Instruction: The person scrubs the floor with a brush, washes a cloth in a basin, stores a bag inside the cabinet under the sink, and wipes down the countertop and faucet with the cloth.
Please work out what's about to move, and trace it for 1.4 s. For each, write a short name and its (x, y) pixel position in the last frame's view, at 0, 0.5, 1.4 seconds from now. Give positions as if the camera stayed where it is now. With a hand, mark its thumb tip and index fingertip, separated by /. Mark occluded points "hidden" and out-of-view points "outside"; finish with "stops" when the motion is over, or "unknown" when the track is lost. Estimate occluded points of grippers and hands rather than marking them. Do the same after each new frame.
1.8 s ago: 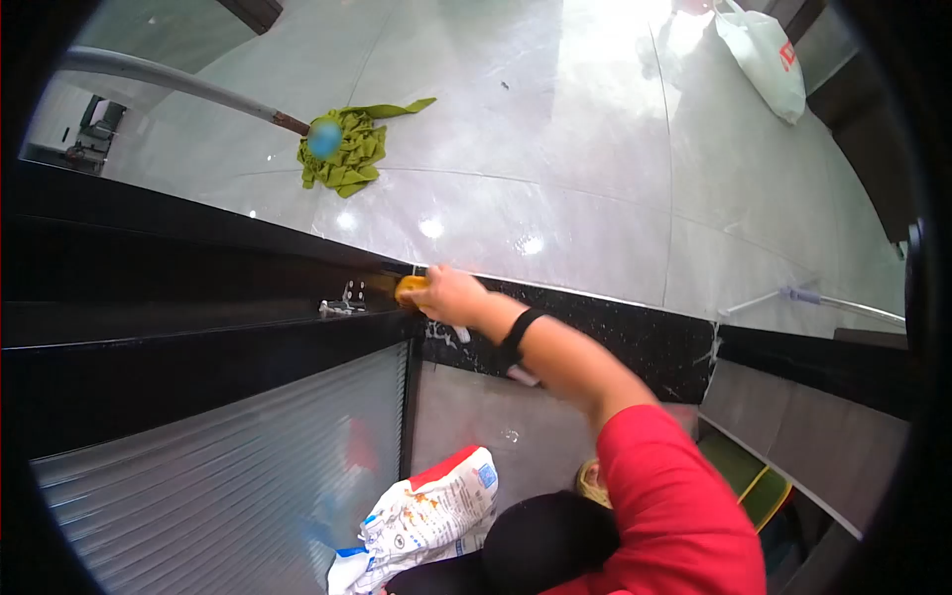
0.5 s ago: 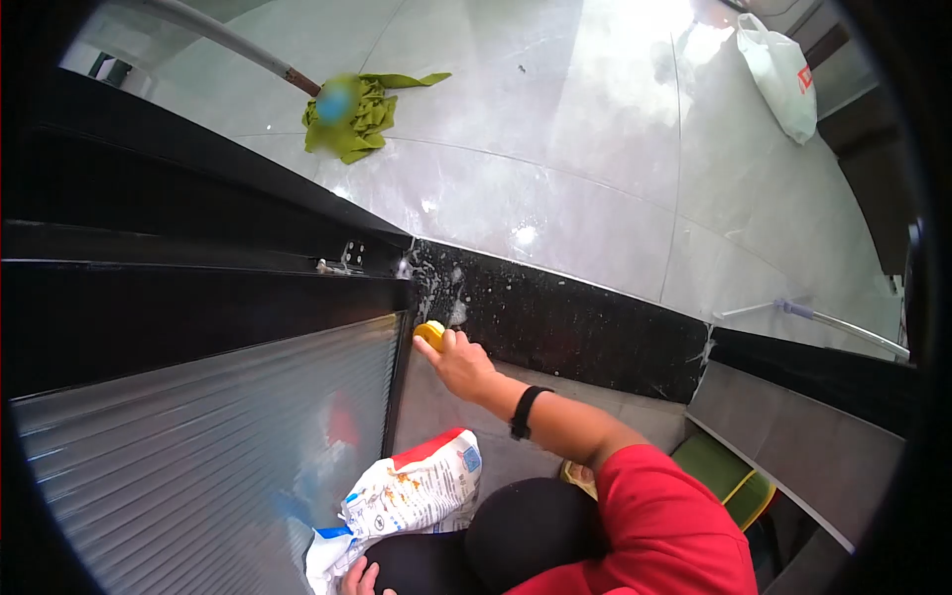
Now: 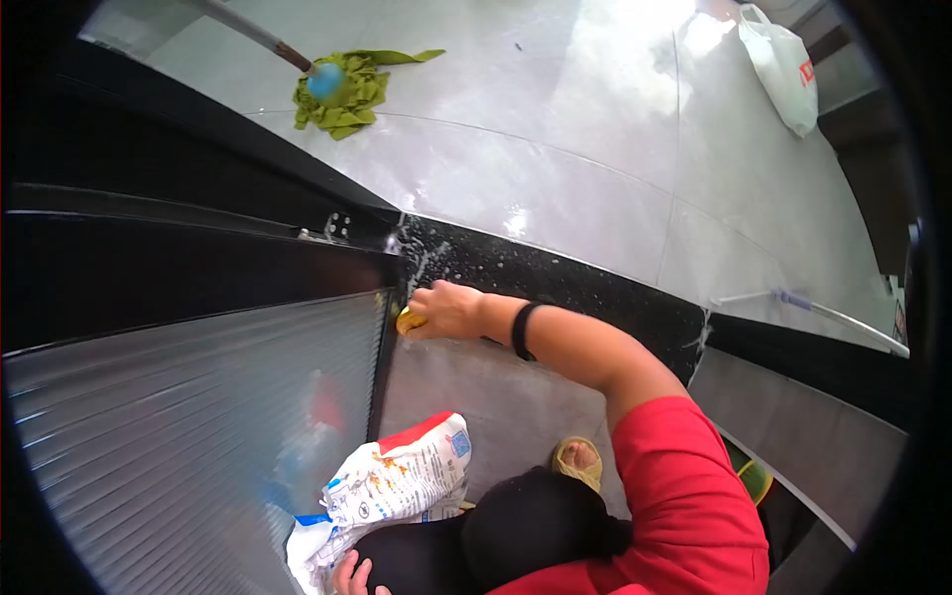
yellow scrub brush: (409, 320) (433, 293) hidden
right hand: (424, 327)/(415, 321) (437, 311)/(449, 291) (404, 250)/(410, 246)

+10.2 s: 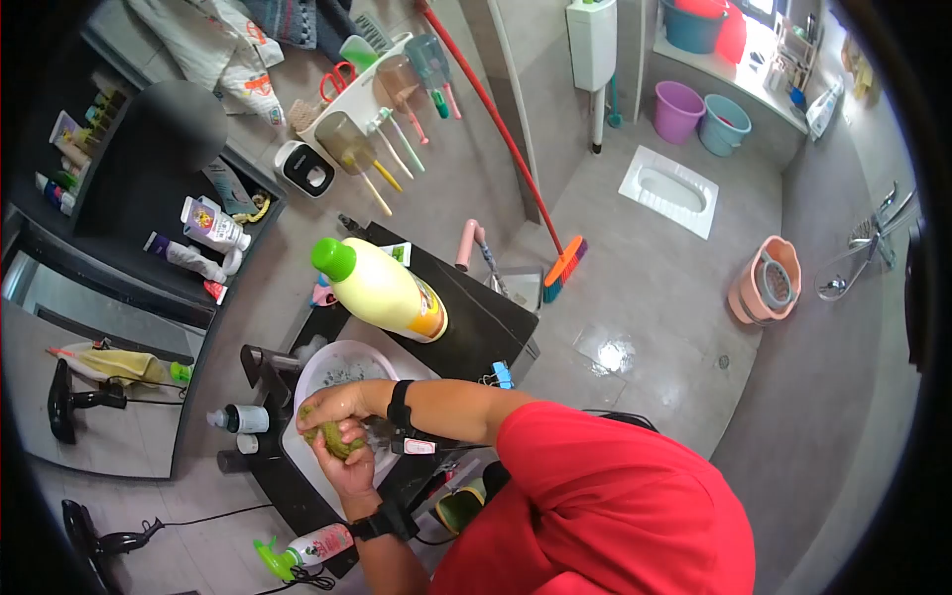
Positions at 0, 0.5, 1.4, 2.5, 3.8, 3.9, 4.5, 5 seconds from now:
green cloth: (333, 434) (341, 428) (353, 428) (470, 349) (458, 360) stops
left hand: (314, 436)/(330, 421) (362, 419)/(367, 421) (375, 411)/(377, 415) (469, 390)/(399, 360) (298, 471)/(301, 446) (334, 425)/(325, 419) (340, 426)/(317, 415) (363, 418)/(353, 408)
right hand: (297, 424)/(297, 432) (312, 425)/(315, 417) (327, 407)/(324, 406) (489, 358)/(465, 329) (441, 378)/(411, 354) (444, 383)/(416, 361) (410, 421)/(384, 413) (403, 419)/(397, 416)

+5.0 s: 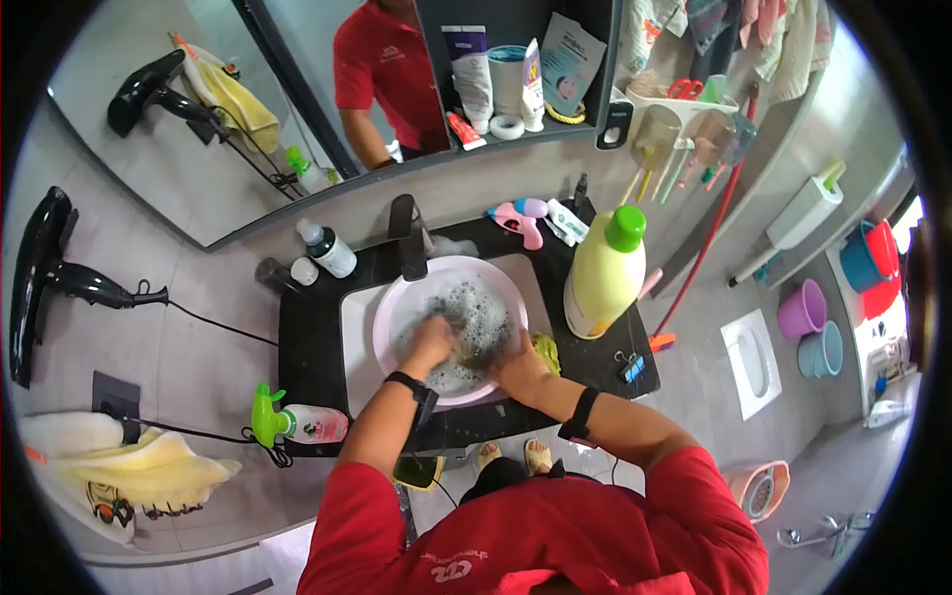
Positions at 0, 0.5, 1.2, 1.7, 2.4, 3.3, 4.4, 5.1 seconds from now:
yellow scrub brush: hidden (478, 365) (398, 357) (393, 381) (382, 411) (384, 425) (430, 425) (731, 459)
green cloth: (546, 353) (546, 353) (519, 308) (495, 318) (530, 376) (488, 341) stops
pale pink basin: (449, 330) (448, 330) (472, 330) (483, 339) (440, 322) (458, 317) stops
spray bottle with green trigger: (305, 422) (305, 422) (305, 422) (305, 422) (305, 422) (305, 422) (305, 422) (623, 414)
black faucet handle: (403, 214) (403, 214) (403, 214) (403, 214) (403, 214) (396, 222) (376, 220) hidden
left hand: (452, 343)/(448, 327) (484, 356)/(460, 333) (405, 359)/(374, 337) (392, 377)/(365, 366) (363, 406)/(377, 383) (386, 417)/(359, 410) (354, 465)/(302, 456) (611, 395)/(573, 388)
right hand: (504, 378)/(495, 369) (498, 384)/(491, 379) (450, 364)/(449, 358) (442, 357)/(439, 336) (496, 381)/(487, 376) (406, 266)/(406, 222) (433, 454)/(425, 404) (729, 483)/(741, 446)

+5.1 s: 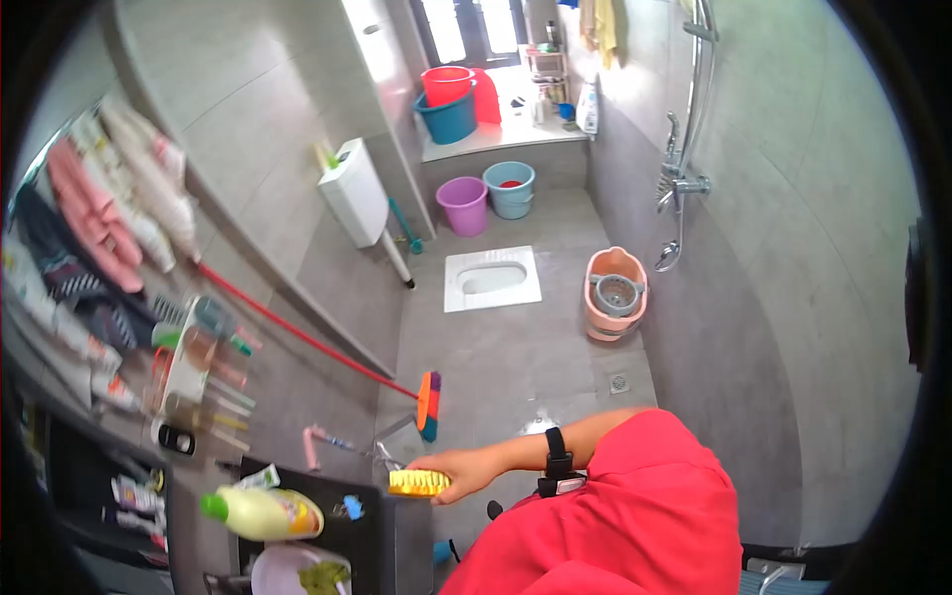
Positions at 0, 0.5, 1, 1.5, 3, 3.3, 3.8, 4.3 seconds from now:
yellow scrub brush: (419, 482) (496, 286) (532, 184) (561, 152) (551, 100) (547, 73) hidden hidden
spray bottle with green trigger: (340, 565) (366, 384) (449, 207) (500, 152) hidden (557, 114) stops
left hand: (295, 580)/outside (383, 384)/(368, 381) (466, 202)/(452, 192) (515, 138)/(505, 132) (512, 128)/(505, 134) (516, 121)/(510, 127) (511, 132)/(506, 137) unknown
right hand: (448, 486)/(417, 462) (538, 354)/(534, 347) (533, 194)/(534, 183) (558, 155)/(564, 152) (546, 99)/(553, 102) (543, 73)/(550, 74) (548, 68)/(554, 68) unknown

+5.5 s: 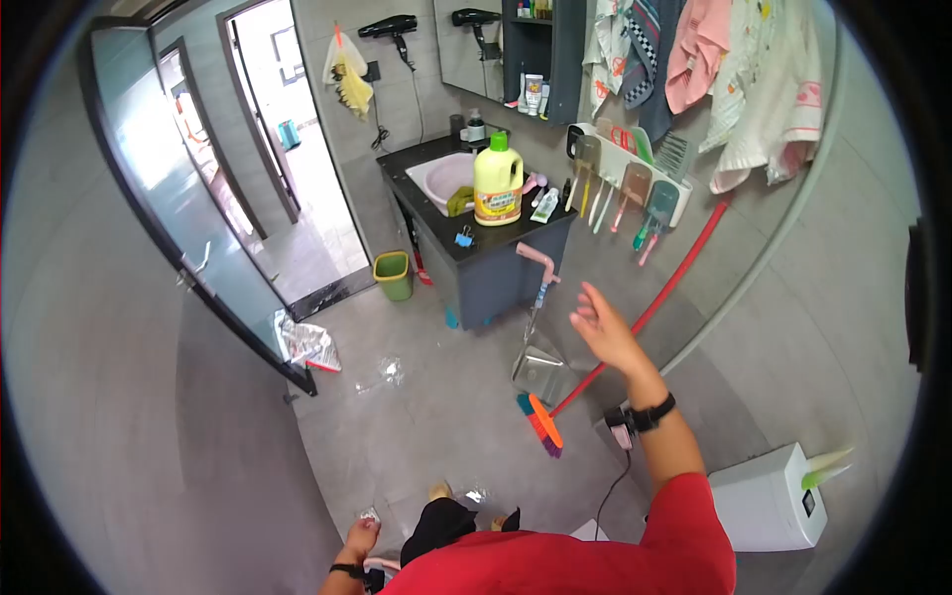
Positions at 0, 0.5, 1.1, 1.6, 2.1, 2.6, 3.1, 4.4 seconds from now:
yellow detergent jug with green cap: (498, 183) (498, 183) (499, 178) (510, 484) outside outside hidden hidden
left hand: (379, 524)/(376, 522) (353, 390)/(353, 392) (362, 364)/(363, 368) (497, 413)/(493, 413) (526, 512)/(520, 504) outside outside (397, 590)/(395, 577)
right hand: (574, 320)/(585, 286) (528, 172)/(539, 155) (511, 167)/(521, 162) (519, 484)/(534, 480) outside unknown

